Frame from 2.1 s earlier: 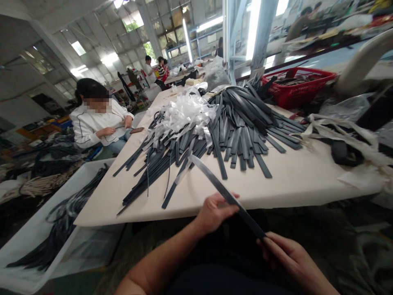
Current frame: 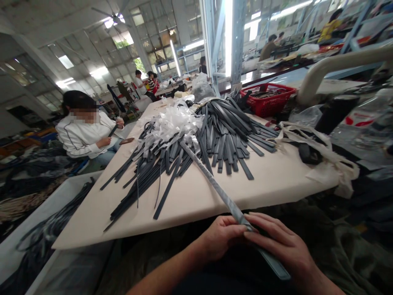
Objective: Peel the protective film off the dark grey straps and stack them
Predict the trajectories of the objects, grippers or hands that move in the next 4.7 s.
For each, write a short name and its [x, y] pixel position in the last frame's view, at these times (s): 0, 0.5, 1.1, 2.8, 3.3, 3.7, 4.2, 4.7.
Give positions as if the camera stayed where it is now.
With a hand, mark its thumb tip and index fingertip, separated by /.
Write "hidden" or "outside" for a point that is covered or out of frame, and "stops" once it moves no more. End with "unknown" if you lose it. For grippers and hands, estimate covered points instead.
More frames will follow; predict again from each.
dark grey strap: [241, 218] [219, 234] [246, 254] outside hidden hidden hidden hidden
clear plastic film sleeve: [230, 205] [219, 234] [246, 254] [392, 172] hidden hidden hidden hidden
clear plastic film sleeve: hidden hidden hidden hidden hidden [194, 143] [193, 167] [198, 174]
left hand: [250, 233]/[254, 231] [182, 159]/[185, 157] [249, 216]/[253, 214] unknown
right hand: [254, 246]/[243, 236] [280, 260]/[272, 272] [258, 196]/[241, 195] [391, 181]/[379, 169] unknown

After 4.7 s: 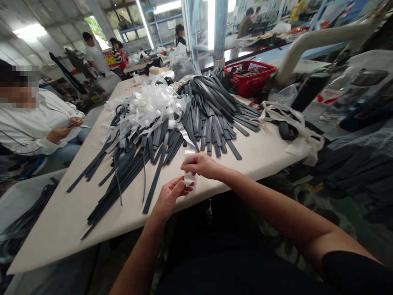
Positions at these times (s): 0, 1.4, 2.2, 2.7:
dark grey strap: [192, 137] [194, 141] [228, 205] [239, 212]
clear plastic film sleeve: [190, 160] hidden [160, 165] [163, 166]
right hand: [183, 169]/[185, 173] [199, 155]/[202, 152] [236, 208]/[235, 212] [268, 241]/[260, 229]

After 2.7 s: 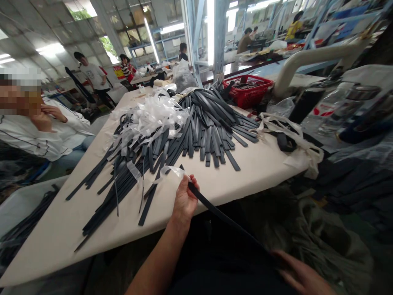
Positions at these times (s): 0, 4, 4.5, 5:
dark grey strap: [236, 227] [254, 218] [255, 223] [221, 238]
clear plastic film sleeve: [161, 175] [223, 191] [234, 201] [220, 237]
left hand: [187, 177]/[187, 177] [283, 244]/[280, 242] [253, 224]/[257, 220] [173, 152]/[175, 146]

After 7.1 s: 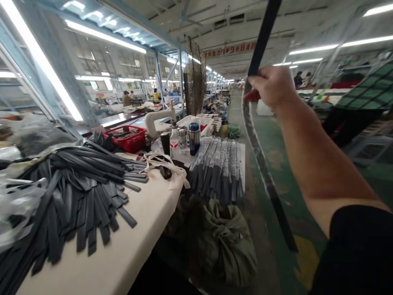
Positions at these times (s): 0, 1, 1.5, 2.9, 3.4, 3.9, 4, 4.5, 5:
dark grey strap: [250, 127] [211, 171] hidden hidden hidden hidden hidden hidden hidden
clear plastic film sleeve: [252, 139] [211, 155] hidden hidden hidden hidden hidden hidden hidden
dark grey strap: [123, 213] [123, 213] [123, 213] [137, 273] [151, 232] [152, 220] [149, 218] stops
left hand: [169, 250]/[170, 247] [149, 254]/[149, 251] unknown
right hand: [252, 75]/[248, 82] [209, 166]/[204, 168] [165, 190]/[162, 186] [178, 264]/[170, 261] [113, 226]/[117, 226] [120, 222]/[122, 223] [121, 222]/[122, 222] [121, 222]/[124, 221] [119, 223]/[122, 224]

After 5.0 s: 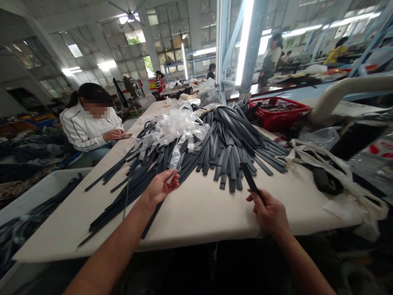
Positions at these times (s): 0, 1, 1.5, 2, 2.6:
dark grey strap: [264, 206] [232, 207] [248, 210] [274, 280] [257, 276]
clear plastic film sleeve: [175, 161] [210, 210] [213, 196] [215, 198] [207, 196]
left hand: [172, 172]/[178, 175] [222, 223]/[224, 225] [229, 224]/[226, 228] [232, 208]/[229, 210] [224, 217]/[223, 219]
right hand: [252, 192]/[249, 194] [214, 204]/[211, 206] [231, 197]/[224, 197] [267, 267]/[261, 278] [255, 278]/[250, 283]

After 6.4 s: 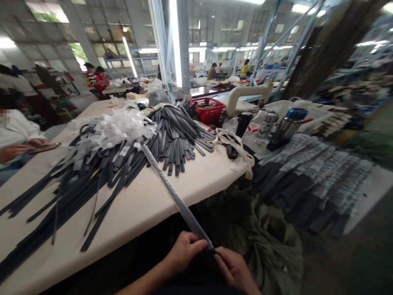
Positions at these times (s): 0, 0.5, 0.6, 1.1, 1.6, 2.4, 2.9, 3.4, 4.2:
dark grey strap: [190, 220] [184, 217] [190, 228] [168, 250] [192, 262] [298, 249] [313, 158] [278, 166] hidden
clear plastic film sleeve: [177, 200] [173, 197] [181, 211] [168, 250] [193, 262] [299, 249] [308, 157] [273, 159] hidden
right hand: [216, 261]/[210, 264] [198, 263]/[191, 248] [210, 260]/[199, 252] [209, 239]/[201, 247] [194, 199]/[182, 200] [362, 173]/[326, 175] [314, 143]/[306, 146] [268, 160]/[268, 149] [174, 175]/[169, 169]

